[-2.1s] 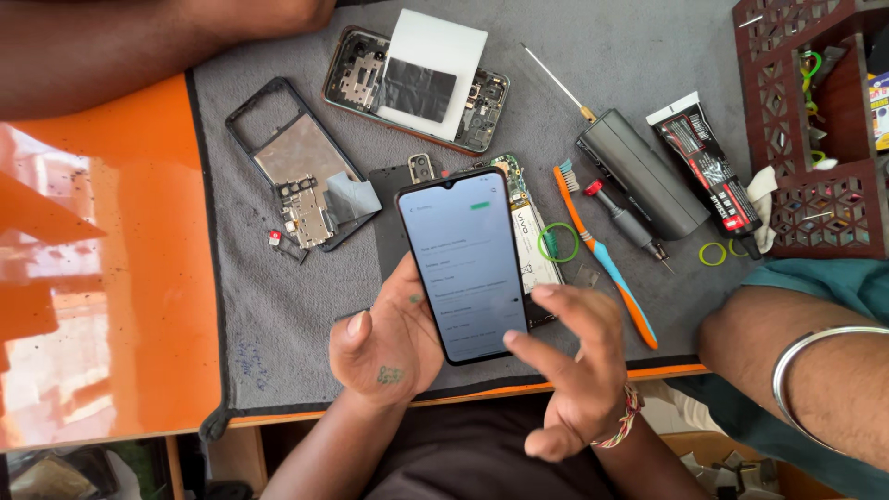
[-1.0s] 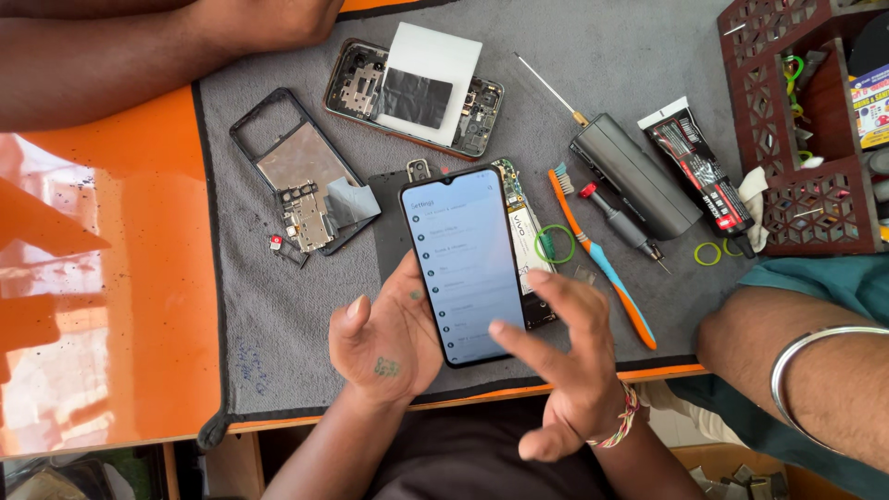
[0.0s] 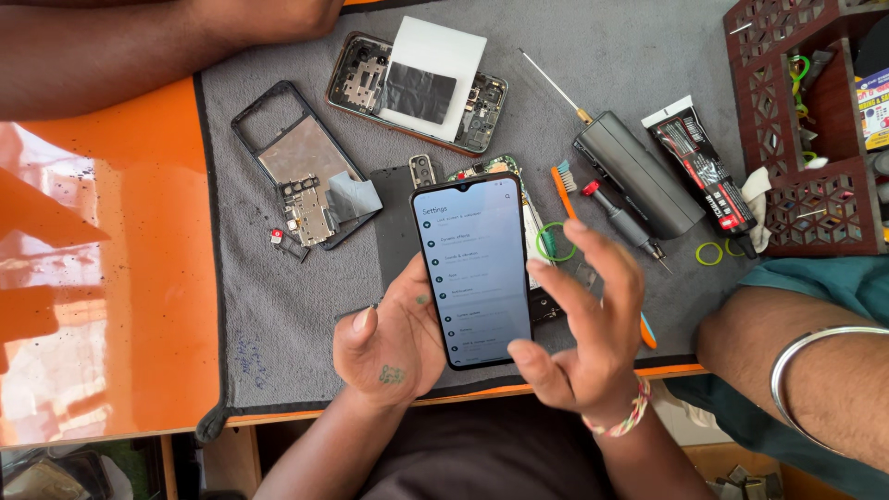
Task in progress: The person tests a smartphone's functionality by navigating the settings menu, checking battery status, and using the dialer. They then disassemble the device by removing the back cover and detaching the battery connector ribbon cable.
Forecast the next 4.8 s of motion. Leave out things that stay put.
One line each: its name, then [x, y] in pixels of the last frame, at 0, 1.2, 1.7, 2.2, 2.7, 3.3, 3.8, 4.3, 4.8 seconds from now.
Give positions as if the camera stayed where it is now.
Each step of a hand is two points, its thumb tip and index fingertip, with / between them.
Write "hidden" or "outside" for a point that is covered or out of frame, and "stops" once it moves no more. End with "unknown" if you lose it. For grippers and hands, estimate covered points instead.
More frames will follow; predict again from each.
black touchscreen smartphone: [474, 271] [480, 275] [491, 281] [494, 283] [454, 258] [459, 261] [467, 265] [470, 267] [483, 276]
left hand: [368, 317]/[472, 244] [370, 307]/[472, 246] [390, 306]/[485, 251] [394, 310]/[486, 250] [342, 298]/[446, 229] [348, 299]/[449, 228] [352, 300]/[457, 233] [355, 303]/[461, 237] [378, 300]/[474, 241]
right hand: [517, 346]/[540, 262] [523, 334]/[521, 244] [530, 323]/[529, 215] [533, 322]/[519, 211] [547, 354]/[511, 259] [501, 356]/[515, 281] [506, 362]/[502, 263] [495, 401]/[477, 284] [492, 391]/[472, 273]

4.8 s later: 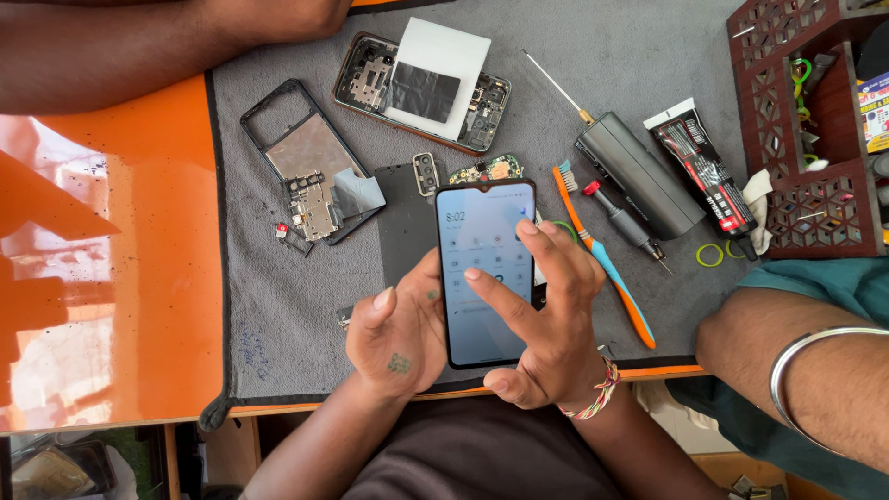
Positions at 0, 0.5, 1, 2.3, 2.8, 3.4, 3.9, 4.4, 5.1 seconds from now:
black touchscreen smartphone: [486, 274] [500, 283] [484, 271] [456, 253] [462, 255] [468, 267] [490, 244] [475, 242] [474, 258]
left hand: [383, 294]/[478, 241] [405, 298]/[493, 247] [376, 290]/[478, 241] [352, 295]/[443, 223] [357, 276]/[455, 224] [357, 306]/[463, 229] [379, 269]/[476, 220] [357, 265]/[459, 209] [358, 280]/[462, 221]
right hand: [493, 385]/[476, 271] [510, 391]/[495, 258] [578, 388]/[536, 267] [552, 358]/[530, 309] [569, 366]/[532, 303] [567, 386]/[525, 299] [558, 338]/[533, 257] [558, 344]/[523, 261] [543, 384]/[497, 286]

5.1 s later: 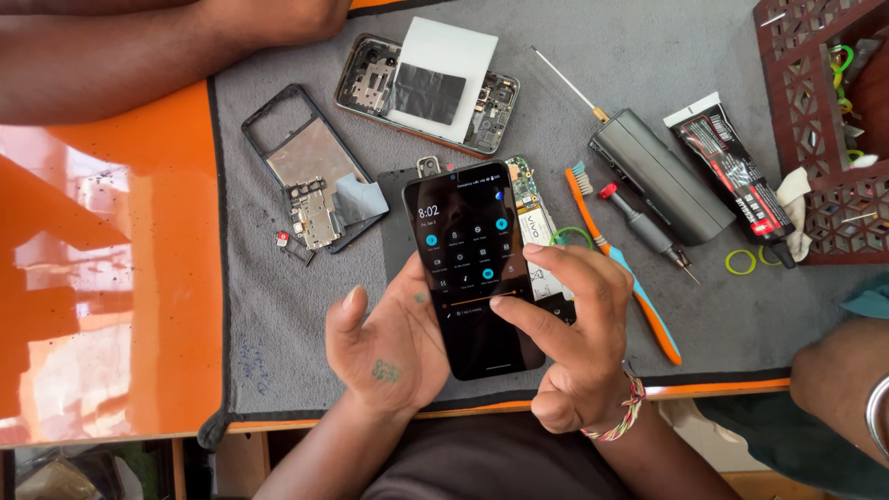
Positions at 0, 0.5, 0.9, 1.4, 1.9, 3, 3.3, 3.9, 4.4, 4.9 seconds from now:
black touchscreen smartphone: [475, 269] [483, 277] [477, 277] [477, 278] [466, 275] [475, 278] [434, 282] [416, 335] [419, 335] [421, 329]
left hand: [354, 292]/[465, 232] [362, 291]/[475, 245] [355, 291]/[473, 241] [354, 295]/[476, 239] [351, 294]/[460, 242] [360, 298]/[471, 253] [320, 349]/[419, 257] [394, 401]/[417, 314] [372, 390]/[411, 317] [336, 379]/[410, 312]
right hand: [545, 404]/[500, 299] [524, 412]/[487, 282] [562, 392]/[528, 274] [557, 399]/[521, 278] [520, 436]/[504, 331] [576, 400]/[547, 289] [535, 419]/[541, 328] [426, 469]/[418, 356] [428, 476]/[427, 365] [435, 463]/[444, 372]

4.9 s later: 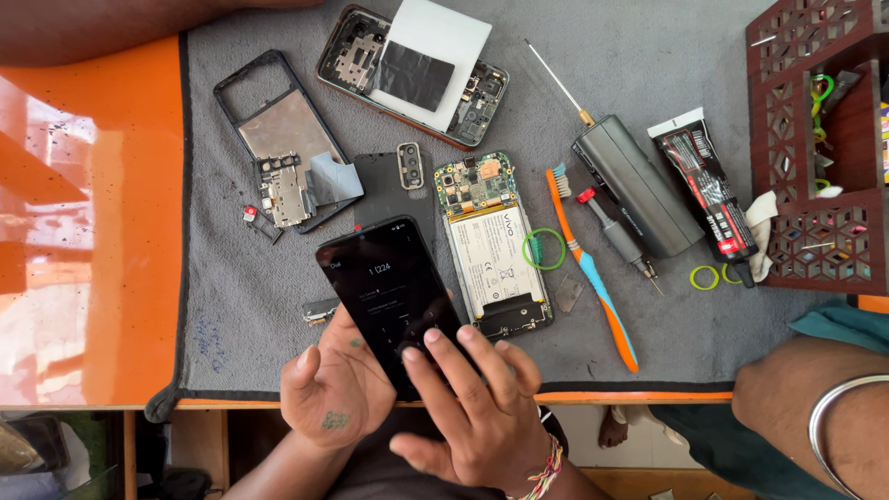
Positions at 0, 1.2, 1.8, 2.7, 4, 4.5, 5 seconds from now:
black touchscreen smartphone: [394, 306] [396, 306] [396, 302] [397, 304] [396, 311] [408, 304] [404, 328]
left hand: [302, 353]/[384, 287] [299, 349]/[379, 288] [297, 337]/[384, 277] [292, 336]/[386, 276] [288, 344]/[390, 277] [309, 327]/[401, 270] [314, 352]/[388, 286]
right hand: [399, 443]/[415, 351] [414, 420]/[434, 353] [453, 499]/[449, 393] [460, 480]/[456, 372] [440, 454]/[436, 346] [451, 451]/[458, 341] [466, 421]/[448, 371]

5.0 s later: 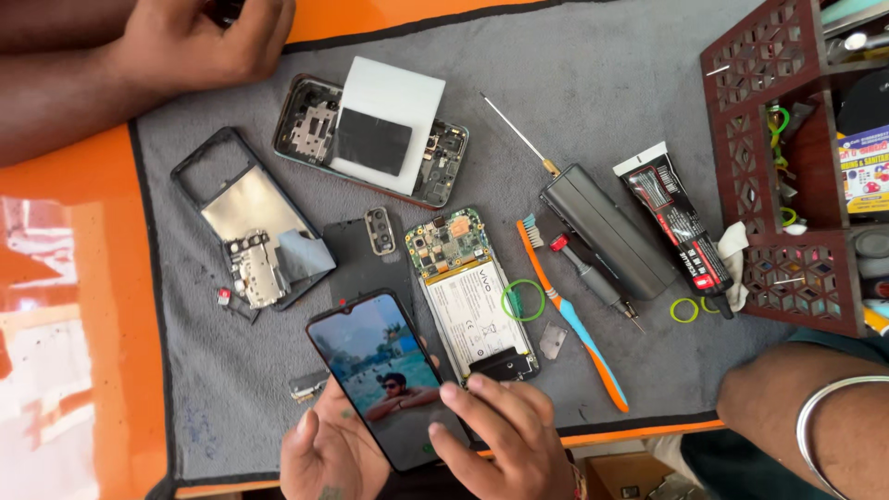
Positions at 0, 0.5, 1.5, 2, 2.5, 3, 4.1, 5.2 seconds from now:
black touchscreen smartphone: [390, 379] [386, 371] [383, 369] [381, 360] [379, 363] [378, 366] [377, 367] [382, 379]
left hand: [302, 412]/[375, 335] [365, 419]/[384, 346] [286, 347]/[383, 326] [277, 355]/[370, 328] [279, 362]/[370, 328] [281, 369]/[369, 330] [281, 370]/[370, 336] [284, 391]/[373, 338]
right hand: [449, 476]/[433, 422] outside/[445, 403] [422, 488]/[412, 368] outside/[411, 407] [418, 480]/[419, 363] [404, 490]/[402, 368] outside/[403, 399] [404, 486]/[415, 362]

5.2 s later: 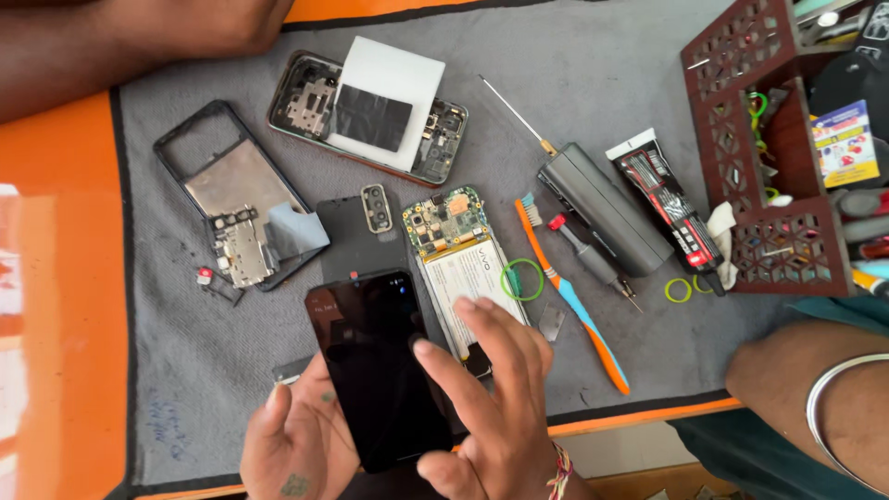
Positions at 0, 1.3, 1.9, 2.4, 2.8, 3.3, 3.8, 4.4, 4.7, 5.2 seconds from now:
black touchscreen smartphone: [383, 369] [397, 374] [395, 372] [396, 376] [395, 376] [397, 376] [401, 378] [395, 386] stops
left hand: [275, 385]/[370, 328] [290, 372]/[388, 340] [287, 371]/[388, 335] [286, 376]/[387, 341] [288, 377]/[389, 342] [291, 376]/[389, 339] [292, 382]/[394, 343] [284, 379]/[399, 346] [288, 379]/[397, 354] [286, 385]/[389, 346]
right hand: [438, 467]/[431, 341] outside/[438, 402] outside/[374, 422] outside/[446, 401] outside/[447, 412] outside/[440, 404] outside/[410, 406] outside/[454, 416] outside/[451, 420] outside/[435, 435]

